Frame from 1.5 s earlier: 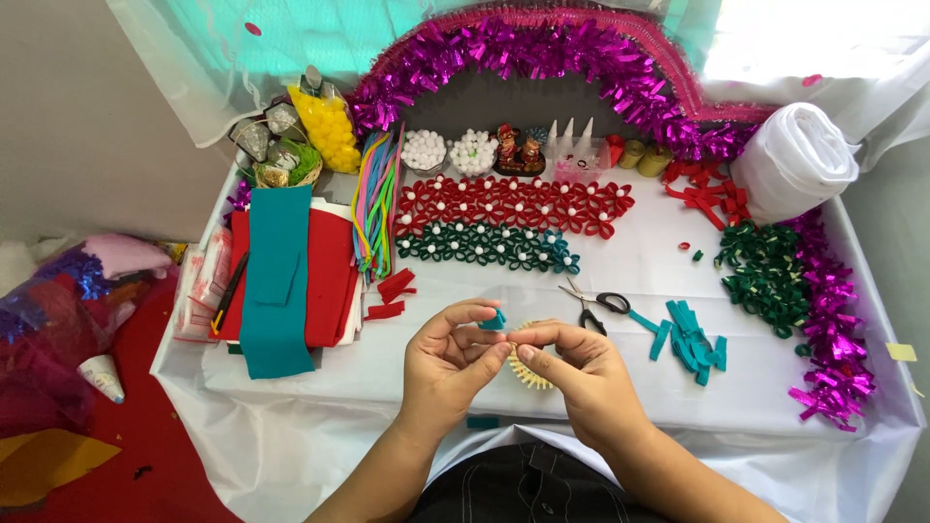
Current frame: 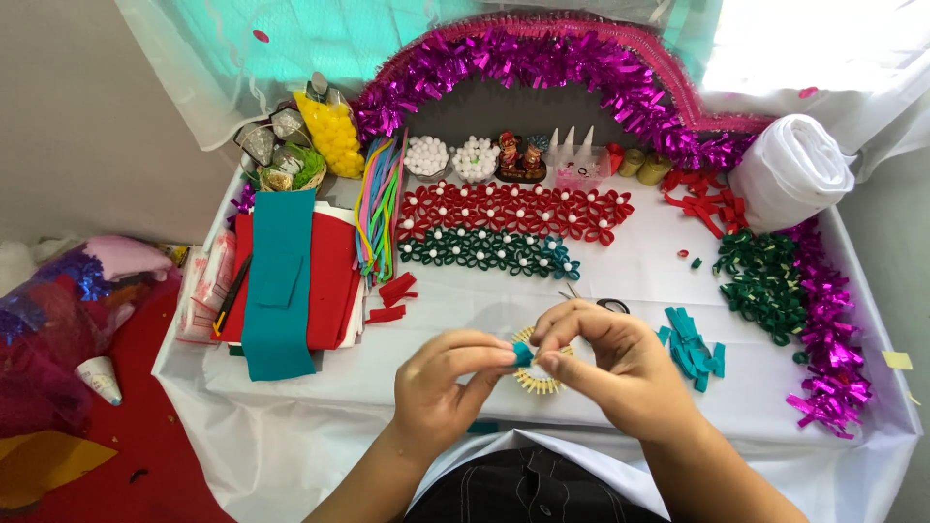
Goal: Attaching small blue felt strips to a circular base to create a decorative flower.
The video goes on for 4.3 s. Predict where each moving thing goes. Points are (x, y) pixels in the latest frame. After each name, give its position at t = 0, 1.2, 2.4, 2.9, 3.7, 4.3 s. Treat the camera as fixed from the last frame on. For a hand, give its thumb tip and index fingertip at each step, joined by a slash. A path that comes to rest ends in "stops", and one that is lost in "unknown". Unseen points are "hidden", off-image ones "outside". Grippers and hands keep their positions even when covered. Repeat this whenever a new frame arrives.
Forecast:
teal felt flower of folded loops: (522, 354) (530, 366) (518, 337) (508, 338) (484, 332) (513, 333)
small teal felt loop: hidden (495, 342) hidden hidden hidden (520, 349)
left hand: (509, 366)/(510, 357) (512, 391)/(514, 386) (526, 375)/(502, 325) (505, 358)/(498, 340) (477, 346)/(470, 332) (506, 349)/(501, 337)
right hand: (540, 357)/(542, 362) (539, 378)/(553, 381) (526, 342)/(542, 316) (508, 345)/(522, 320) (484, 344)/(487, 345) (517, 359)/(552, 342)

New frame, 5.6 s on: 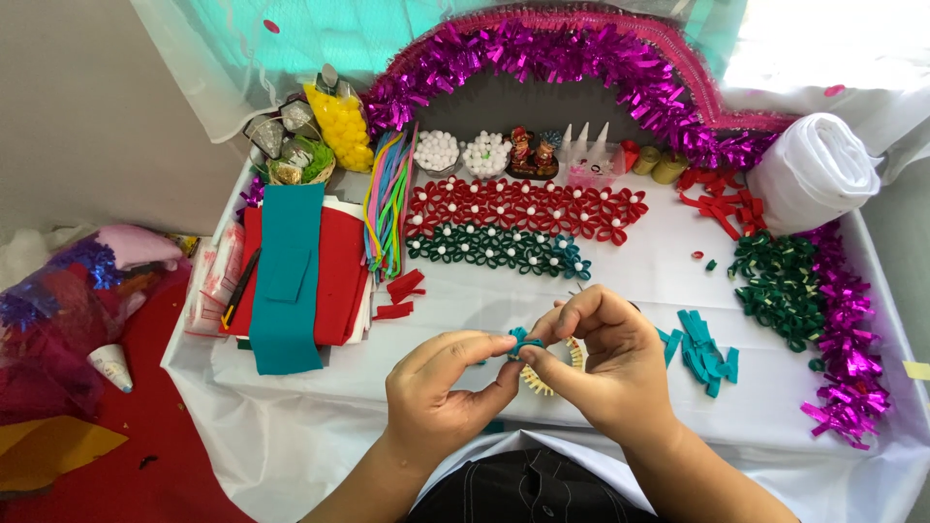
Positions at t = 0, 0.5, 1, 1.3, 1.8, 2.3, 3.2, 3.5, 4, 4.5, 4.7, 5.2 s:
teal felt flower of folded loops: (523, 343) (528, 349) (525, 358) (530, 365) (532, 369) (532, 397) (523, 367) (520, 377) (523, 375) (522, 375) (520, 377) (525, 383)
left hand: (522, 356)/(509, 341) (526, 379)/(516, 344) (516, 381)/(510, 355) (510, 373)/(512, 353) (520, 377)/(515, 363) (510, 394)/(527, 391) (512, 366)/(512, 361) (523, 400)/(522, 353) (521, 407)/(509, 356) (520, 392)/(510, 370) (514, 390)/(508, 370) (509, 387)/(511, 378)
right hand: (526, 352)/(565, 340) (525, 357)/(535, 337) (529, 370)/(540, 358) (527, 380)/(535, 357) (526, 389)/(543, 358) (541, 400)/(550, 378) (522, 373)/(523, 358) (525, 389)/(521, 372) (522, 388)/(527, 362) (539, 384)/(548, 372) (536, 387)/(543, 376) (520, 406)/(532, 384)

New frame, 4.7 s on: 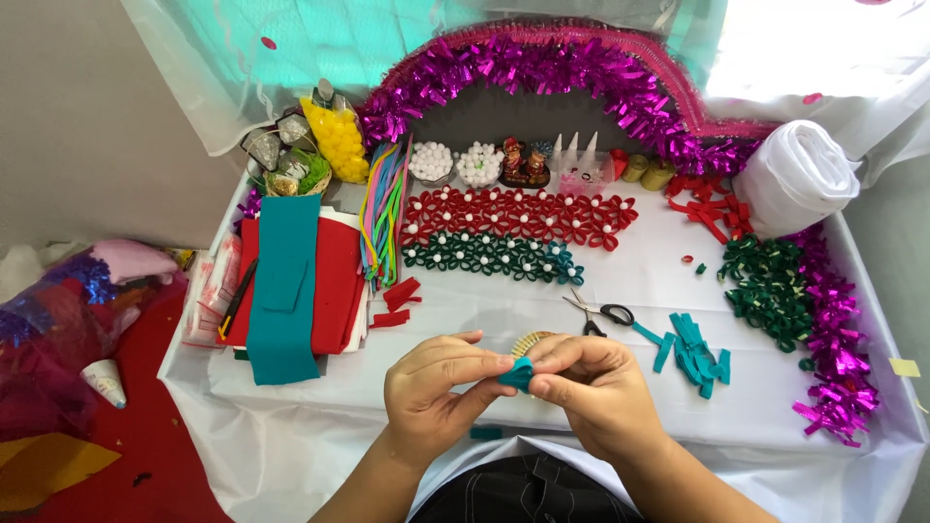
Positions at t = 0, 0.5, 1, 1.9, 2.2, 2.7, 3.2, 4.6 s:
teal felt flower of folded loops: (517, 375) (523, 380) (526, 374) (516, 378) (515, 380) (517, 384) (513, 380) (479, 365)
left hand: (512, 387)/(506, 367) (507, 384)/(509, 376) (508, 386)/(504, 362) (510, 385)/(508, 370) (510, 391)/(507, 368) (522, 401)/(511, 370) (521, 394)/(512, 370) (476, 366)/(493, 354)
right hand: (534, 385)/(540, 374) (518, 403)/(529, 381) (528, 399)/(539, 372) (521, 394)/(526, 368) (526, 398)/(528, 367) (534, 384)/(534, 367) (545, 399)/(534, 355) (536, 333)/(536, 333)

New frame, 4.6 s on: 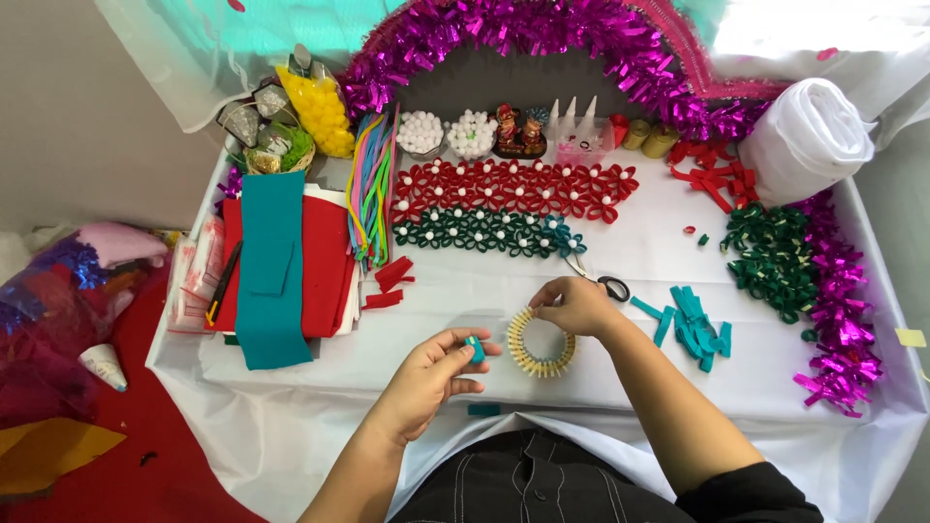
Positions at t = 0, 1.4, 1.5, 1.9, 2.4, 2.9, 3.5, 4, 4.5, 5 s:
teal felt flower of folded loops: (474, 349) (492, 334) (492, 335) (487, 338) (483, 342) (481, 344) (477, 347) (490, 350) (484, 334) (511, 347)
left hand: (471, 349)/(489, 337) (534, 350)/(520, 338) (535, 352)/(522, 340) (528, 350)/(517, 347) (520, 346)/(513, 345) (522, 351)/(512, 345) (519, 348)/(507, 351) (528, 367)/(516, 363) (498, 343)/(511, 320) (519, 358)/(505, 338)
right hand: (533, 312)/(533, 311) (544, 340)/(538, 336) (542, 341)/(537, 339) (545, 351)/(532, 346) (542, 355)/(527, 347) (539, 353)/(526, 355) (532, 353)/(521, 343) (533, 365)/(529, 351) (553, 342)/(562, 349) (531, 356)/(534, 365)

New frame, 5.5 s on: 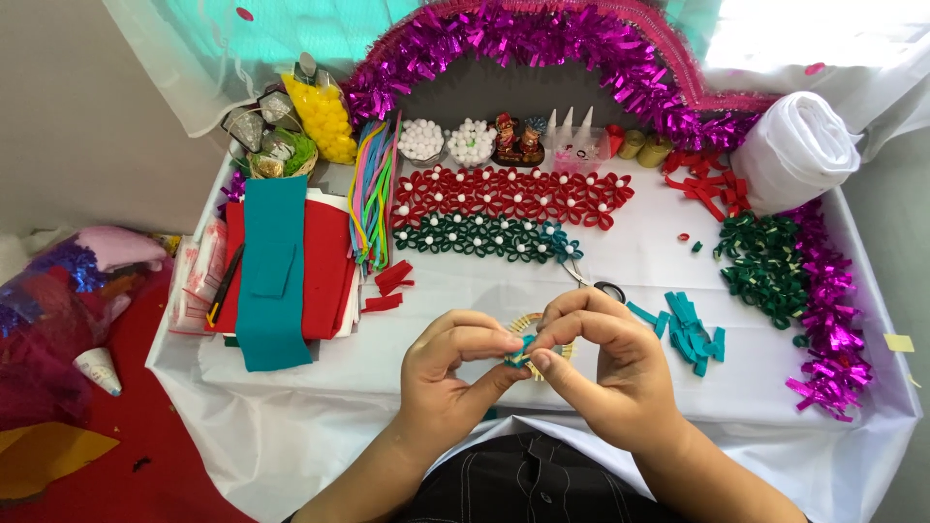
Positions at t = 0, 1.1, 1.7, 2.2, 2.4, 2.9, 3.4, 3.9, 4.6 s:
teal felt flower of folded loops: (520, 352) (521, 348) (522, 358) (519, 362) (518, 363) (469, 345) (466, 349) (513, 350) (525, 361)
left hand: (527, 368)/(514, 342) (518, 368)/(512, 356) (509, 374)/(509, 362) (510, 383)/(511, 375) (515, 388)/(507, 375) (461, 363)/(448, 355) (458, 367)/(444, 356) (504, 375)/(499, 361) (518, 386)/(513, 376)
right hand: (532, 349)/(535, 355) (525, 358)/(547, 359) (521, 365)/(527, 351) (519, 368)/(523, 356) (519, 370)/(523, 359) (481, 341)/(474, 326) (465, 354)/(475, 359) (535, 378)/(550, 355) (525, 375)/(551, 349)

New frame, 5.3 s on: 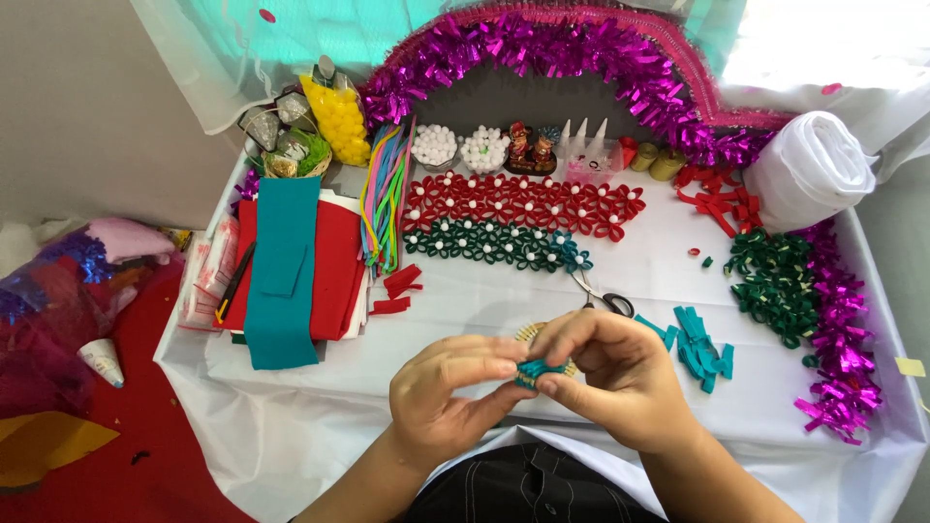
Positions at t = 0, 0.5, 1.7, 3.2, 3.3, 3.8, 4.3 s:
teal felt flower of folded loops: (538, 370) (531, 371) (535, 395) (545, 399) (545, 398) (544, 407) (550, 421)
left hand: (533, 393)/(510, 369) (522, 392)/(511, 382) (532, 419)/(541, 363) (538, 421)/(528, 381) (539, 417)/(527, 386) (529, 426)/(526, 409) (532, 429)/(526, 416)
right hand: (541, 385)/(554, 368) (543, 403)/(549, 389) (554, 409)/(559, 387) (554, 423)/(576, 401) (553, 424)/(574, 400) (565, 418)/(566, 406) (570, 433)/(568, 440)

